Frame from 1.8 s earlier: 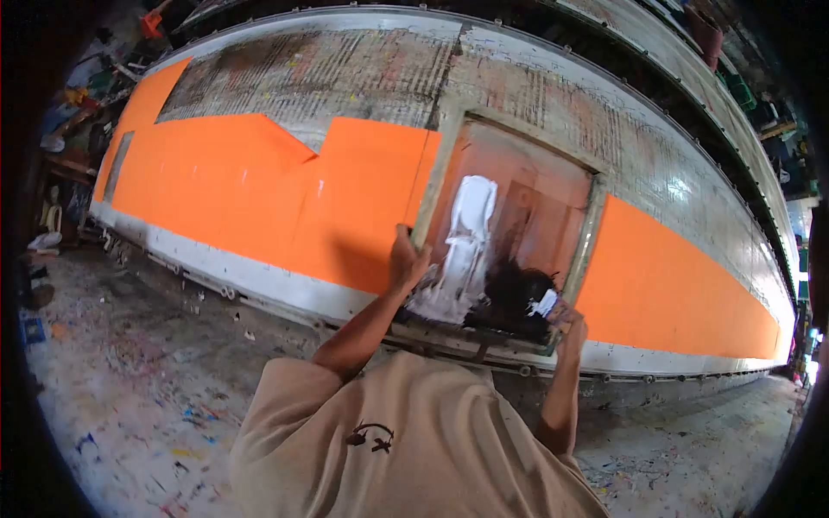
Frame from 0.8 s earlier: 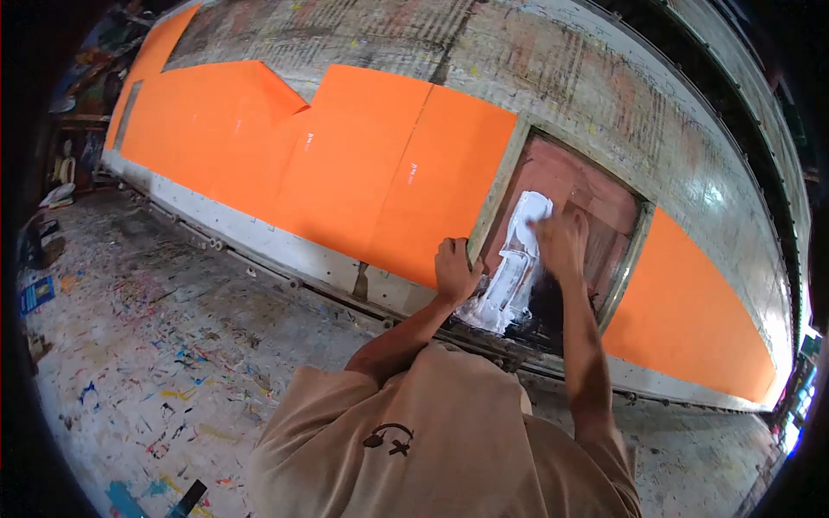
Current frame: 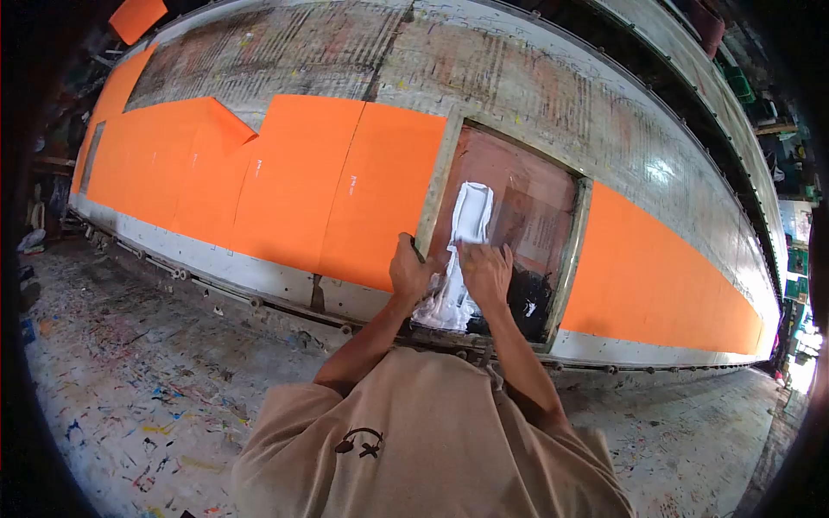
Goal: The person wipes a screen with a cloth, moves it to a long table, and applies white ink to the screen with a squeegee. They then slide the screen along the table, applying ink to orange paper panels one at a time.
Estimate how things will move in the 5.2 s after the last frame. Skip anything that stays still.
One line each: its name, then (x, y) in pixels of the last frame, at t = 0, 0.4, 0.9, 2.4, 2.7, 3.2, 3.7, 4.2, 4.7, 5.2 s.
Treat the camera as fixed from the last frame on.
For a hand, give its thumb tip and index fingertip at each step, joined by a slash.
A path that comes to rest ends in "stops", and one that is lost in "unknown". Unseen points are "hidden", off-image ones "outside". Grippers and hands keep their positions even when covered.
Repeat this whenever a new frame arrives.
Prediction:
wooden screen printing frame: (505, 233) (552, 246) (589, 267) (605, 268) (643, 281) (642, 285) (644, 279) (649, 286) (669, 293) (670, 298)
small ink squeegee: (471, 247) (583, 305) (608, 322) (619, 319) (657, 317) (646, 331) (630, 274) (633, 283) (676, 324) (671, 335)
left hand: (430, 257)/(414, 245) (485, 253)/(469, 242) (528, 280)/(520, 269) (549, 285)/(539, 271) (605, 290)/(598, 278) (600, 301)/(593, 291) (601, 299)/(594, 287) (611, 304)/(604, 294) (642, 298)/(637, 289) (643, 312)/(640, 305)
right hand: (473, 257)/(473, 248) (603, 312)/(595, 306) (621, 328)/(619, 317) (629, 320)/(626, 312) (666, 322)/(662, 318) (650, 332)/(647, 327) (628, 276)/(629, 277) (633, 289)/(633, 285) (688, 323)/(684, 326) (677, 338)/(675, 332)

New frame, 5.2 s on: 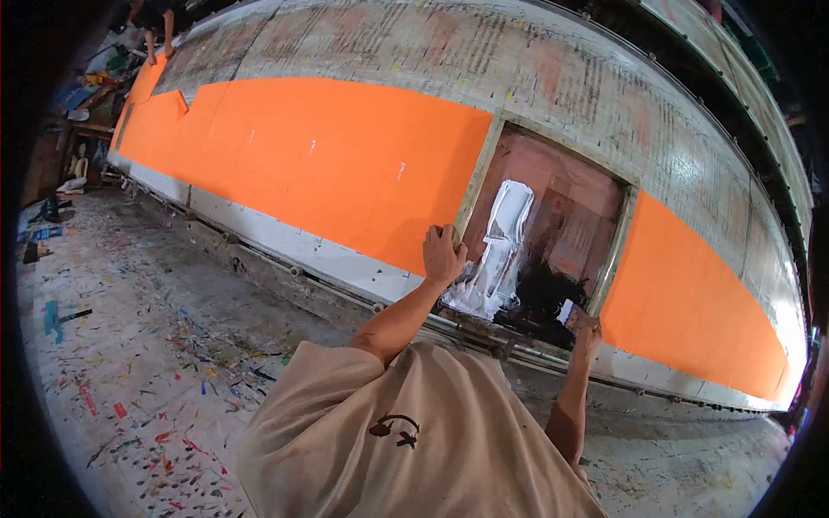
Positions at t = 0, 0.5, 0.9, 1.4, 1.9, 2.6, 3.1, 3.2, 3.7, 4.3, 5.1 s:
wooden screen printing frame: (544, 238) (540, 222) (533, 225) (565, 243) (628, 278) (624, 264) (627, 272) (626, 276) (671, 296) (678, 304) (679, 306)
small ink squeegee: (571, 315) (519, 190) (515, 198) (596, 315) (642, 340) (614, 243) (623, 247) (609, 276) (684, 339) (672, 348) (680, 279)
left hand: (461, 244)/(449, 229) (463, 247)/(448, 226) (465, 251)/(453, 230) (490, 246)/(475, 231) (566, 283)/(557, 272) (565, 281)/(552, 270) (573, 289)/(560, 274) (573, 287)/(559, 272) (636, 296)/(629, 285) (633, 315)/(627, 304) (639, 321)/(631, 306)
right hand: (582, 320)/(583, 311) (513, 196)/(515, 193) (514, 205)/(515, 203) (612, 319)/(607, 309) (656, 346)/(652, 339) (615, 246)/(613, 241) (619, 252)/(621, 246) (607, 282)/(609, 276) (697, 341)/(694, 334) (680, 350)/(678, 344) (675, 290)/(674, 286)

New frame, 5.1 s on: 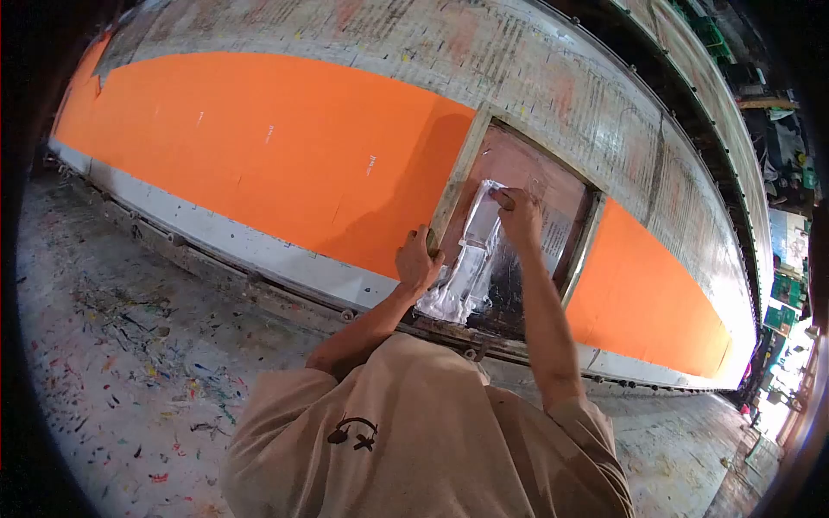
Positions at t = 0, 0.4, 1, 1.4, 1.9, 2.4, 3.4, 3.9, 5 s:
wooden screen printing frame: (510, 236) (522, 240) (589, 277) (591, 268) (590, 272) (600, 279) (638, 298) (637, 299) (662, 319)
small ink squeegee: (501, 197) (551, 305) (600, 333) (586, 261) (583, 259) (612, 330) (636, 306) (631, 298) (661, 354)
left hand: (442, 253)/(426, 232) (455, 249)/(440, 231) (530, 283)/(523, 269) (534, 284)/(524, 268) (534, 289)/(524, 269) (553, 290)/(541, 272) (596, 309)/(593, 297) (597, 312)/(592, 297) (632, 327)/(630, 317)
right hand: (493, 210)/(494, 206) (560, 309)/(563, 294) (612, 341)/(608, 332) (590, 267)/(586, 261) (583, 262)/(580, 259) (622, 334)/(617, 328) (639, 308)/(635, 305) (635, 300)/(629, 297) (667, 360)/(664, 354)

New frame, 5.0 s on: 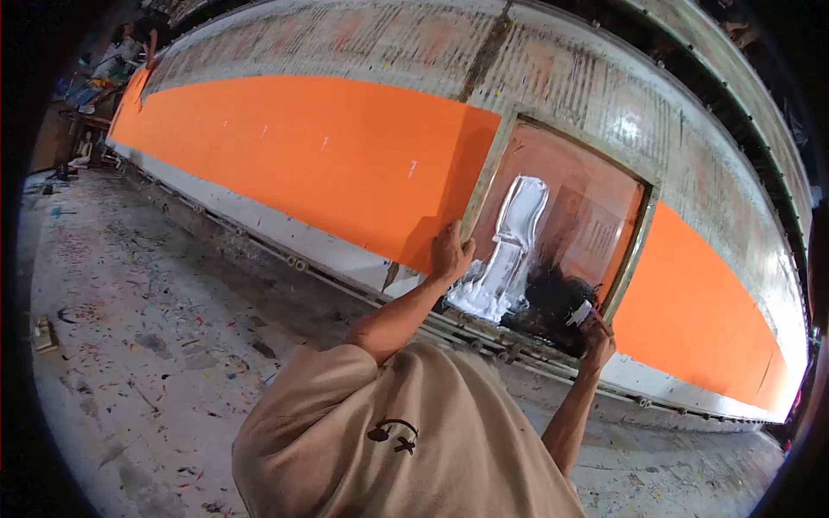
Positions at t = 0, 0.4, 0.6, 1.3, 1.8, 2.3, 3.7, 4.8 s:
wooden screen printing frame: (551, 234) (549, 225) (546, 222) (547, 230) (627, 263) (635, 288) (633, 272) (689, 316)
small ink squeegee: (586, 315) (556, 296) (531, 206) (511, 226) (649, 338) (648, 355) (606, 278) (694, 369)
left hand: (471, 240)/(458, 220) (474, 243)/(461, 225) (472, 243)/(460, 224) (476, 243)/(462, 222) (561, 258)/(545, 235) (571, 283)/(562, 271) (577, 280)/(565, 266) (646, 315)/(639, 302)
right hand: (600, 327)/(597, 317) (570, 301)/(571, 293) (534, 205)/(531, 204) (512, 234)/(514, 228) (665, 347)/(659, 336) (660, 362)/(657, 351) (612, 283)/(606, 278) (702, 375)/(698, 368)

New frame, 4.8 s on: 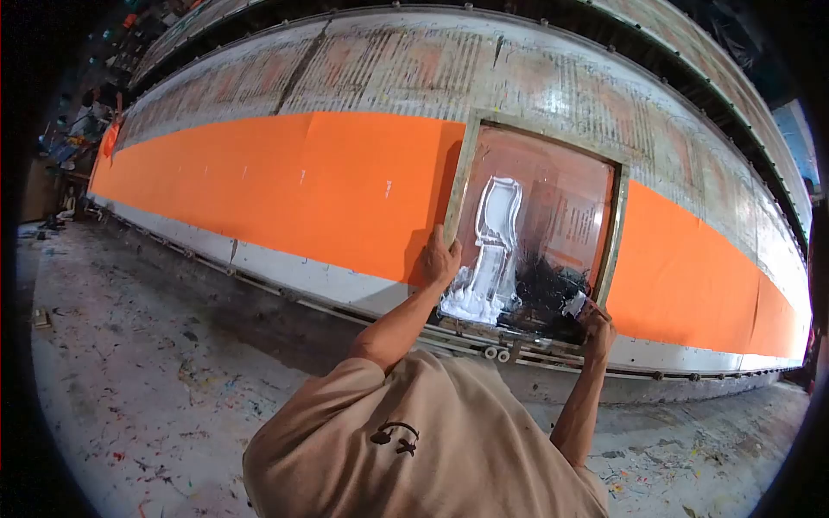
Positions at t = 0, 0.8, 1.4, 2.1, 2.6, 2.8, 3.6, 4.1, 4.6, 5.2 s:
wooden screen printing frame: (531, 233) (509, 206) (530, 227) (629, 261) (624, 246) (623, 239) (649, 266) (691, 288) (691, 276) (688, 279)
small ink squeegee: (580, 306) (494, 218) (537, 269) (649, 317) (608, 225) (594, 239) (666, 318) (696, 332) (674, 281) (675, 248)
left hand: (457, 242)/(441, 229) (456, 237)/(440, 224) (458, 242)/(443, 226) (560, 271)/(549, 257) (564, 272)/(549, 258) (563, 269)/(548, 256) (584, 272)/(571, 255) (641, 295)/(634, 281) stops
right hand: (597, 312)/(591, 304) (495, 223)/(490, 216) (537, 275)/(536, 263) (663, 322)/(662, 313) (608, 227)/(608, 227) (594, 240)/(593, 236) (677, 322)/(672, 315) (706, 337)/(702, 332) (676, 285)/(675, 280) (675, 261)/(671, 255)

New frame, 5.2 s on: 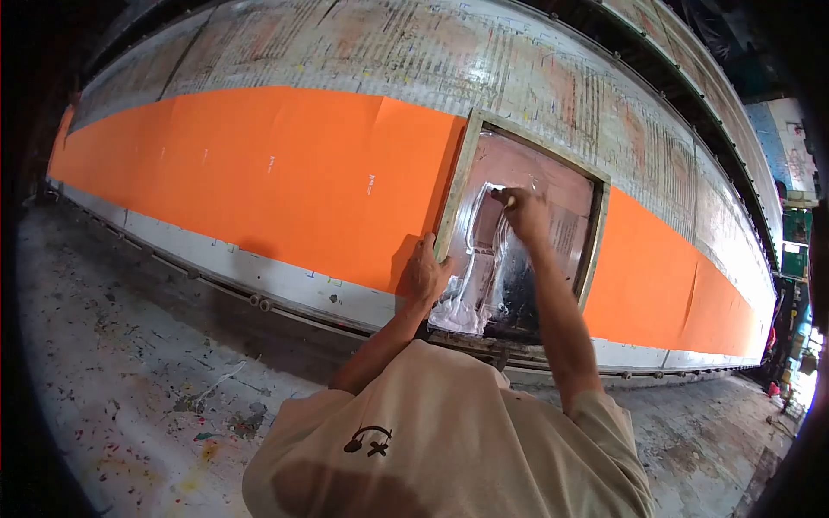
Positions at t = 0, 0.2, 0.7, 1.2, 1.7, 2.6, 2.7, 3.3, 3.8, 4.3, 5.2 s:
wooden screen printing frame: (516, 237) (520, 237) (599, 254) (596, 266) (604, 258) (624, 271) (638, 275) (650, 293) stops
small ink squeegee: (503, 196) (494, 251) (638, 311) (620, 329) (594, 257) (652, 332) (665, 329) (674, 343) (643, 358) (630, 358) (632, 365)
left hand: (448, 258)/(432, 239) (452, 254)/(433, 239) (550, 264)/(537, 249) (551, 285)/(540, 272) (551, 282)/(539, 270) (587, 284)/(577, 272) (607, 284)/(596, 271) (619, 304)/(611, 293) (581, 313)/(574, 317) (521, 321)/(518, 325) (516, 309)/(523, 305)
right hand: (502, 212)/(498, 205) (492, 260)/(490, 247) (643, 312)/(636, 302) (615, 334)/(617, 322) (585, 262)/(584, 253) (653, 337)/(650, 328) (664, 330)/(662, 321) (673, 338)/(669, 334) (629, 358)/(631, 349) (622, 353)/(624, 339) (549, 300)/(541, 305)

